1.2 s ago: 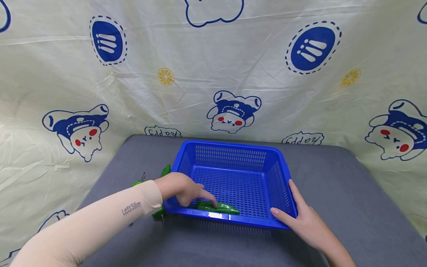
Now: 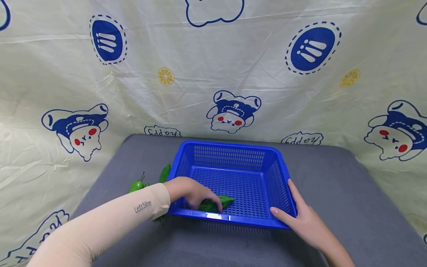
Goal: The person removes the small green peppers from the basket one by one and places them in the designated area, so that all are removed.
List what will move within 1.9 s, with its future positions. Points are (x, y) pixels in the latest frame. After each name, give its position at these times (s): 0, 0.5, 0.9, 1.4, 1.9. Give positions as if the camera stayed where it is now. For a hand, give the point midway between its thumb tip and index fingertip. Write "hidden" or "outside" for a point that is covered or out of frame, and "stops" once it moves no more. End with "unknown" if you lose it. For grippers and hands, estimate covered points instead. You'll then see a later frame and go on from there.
small green pepper: (215, 203) (210, 197) (208, 181) (181, 163) (138, 172)
left hand: (215, 208) (215, 204) (219, 190) (198, 169) (158, 172)

